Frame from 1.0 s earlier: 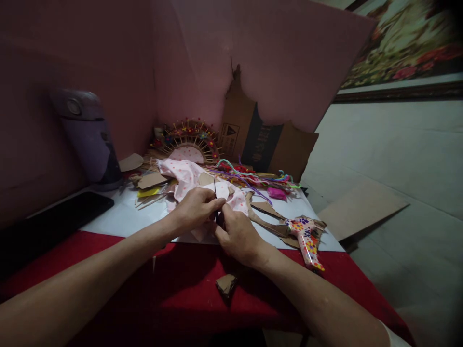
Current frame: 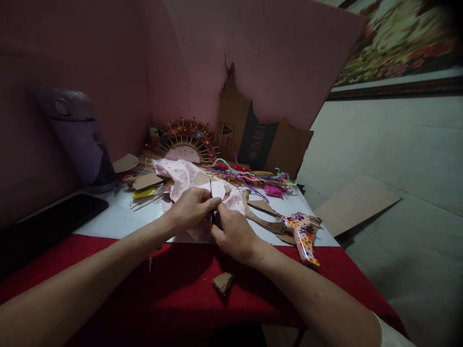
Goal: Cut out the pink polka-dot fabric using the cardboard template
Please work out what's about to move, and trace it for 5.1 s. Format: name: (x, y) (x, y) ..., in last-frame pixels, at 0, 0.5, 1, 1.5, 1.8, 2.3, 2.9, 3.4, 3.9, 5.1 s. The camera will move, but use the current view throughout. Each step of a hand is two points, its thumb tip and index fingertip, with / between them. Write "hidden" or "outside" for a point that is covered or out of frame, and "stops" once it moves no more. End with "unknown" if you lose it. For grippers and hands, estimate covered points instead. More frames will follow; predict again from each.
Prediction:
black scissors: (213, 204) (213, 204) (212, 198) (222, 186) (244, 191) (241, 195) (237, 198) (236, 199) (235, 200) (227, 203)
pink polka-dot fabric: (192, 187) (192, 187) (191, 187) (191, 189) (202, 202) (200, 200) (200, 201) (199, 199) stops
left hand: (222, 199)/(211, 211) (221, 198)/(211, 211) (222, 194)/(212, 206) (210, 171)/(220, 196) (217, 186)/(212, 195) (215, 194)/(213, 199) (211, 196)/(212, 197) (214, 204)/(212, 199) (209, 203)/(212, 200) (210, 205)/(213, 202)
right hand: (210, 222)/(212, 219) (210, 222)/(212, 220) (207, 210)/(207, 211) (226, 191)/(219, 202) (251, 179)/(234, 189) (248, 178)/(234, 191) (245, 179)/(232, 193) (243, 180)/(228, 194) (241, 182)/(228, 195) (229, 187)/(218, 201)

